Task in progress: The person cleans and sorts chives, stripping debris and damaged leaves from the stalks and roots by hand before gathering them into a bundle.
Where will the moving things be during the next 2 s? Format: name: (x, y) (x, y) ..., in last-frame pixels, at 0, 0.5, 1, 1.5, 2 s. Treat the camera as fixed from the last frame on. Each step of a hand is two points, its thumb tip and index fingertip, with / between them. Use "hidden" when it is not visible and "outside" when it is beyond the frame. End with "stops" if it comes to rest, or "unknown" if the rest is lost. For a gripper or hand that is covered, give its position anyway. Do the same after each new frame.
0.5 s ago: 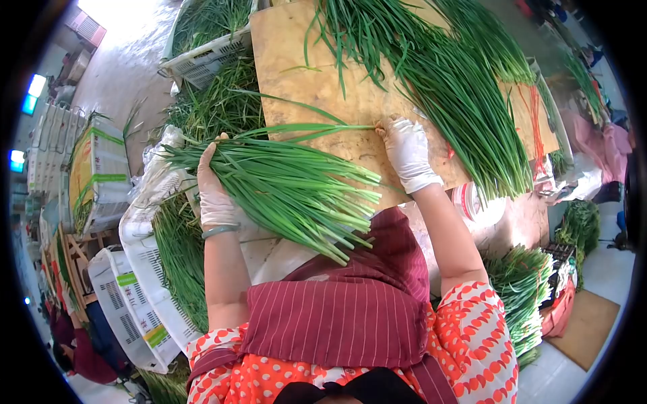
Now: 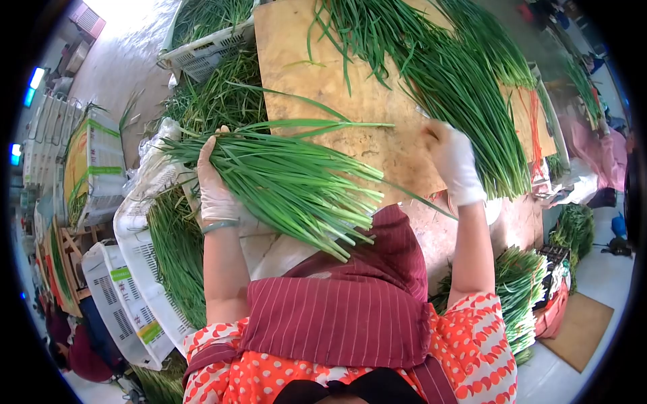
bunch of green chives: (285, 182) (286, 183) (287, 182) (287, 181) (305, 163)
left hand: (214, 139)/(222, 129) (216, 139)/(222, 129) (217, 137)/(223, 128) (220, 131)/(228, 122) (242, 99)/(254, 94)
right hand: (424, 132)/(422, 119) (379, 132)/(381, 129) (386, 141)/(388, 134) (401, 139)/(403, 138) (446, 214)/(444, 211)

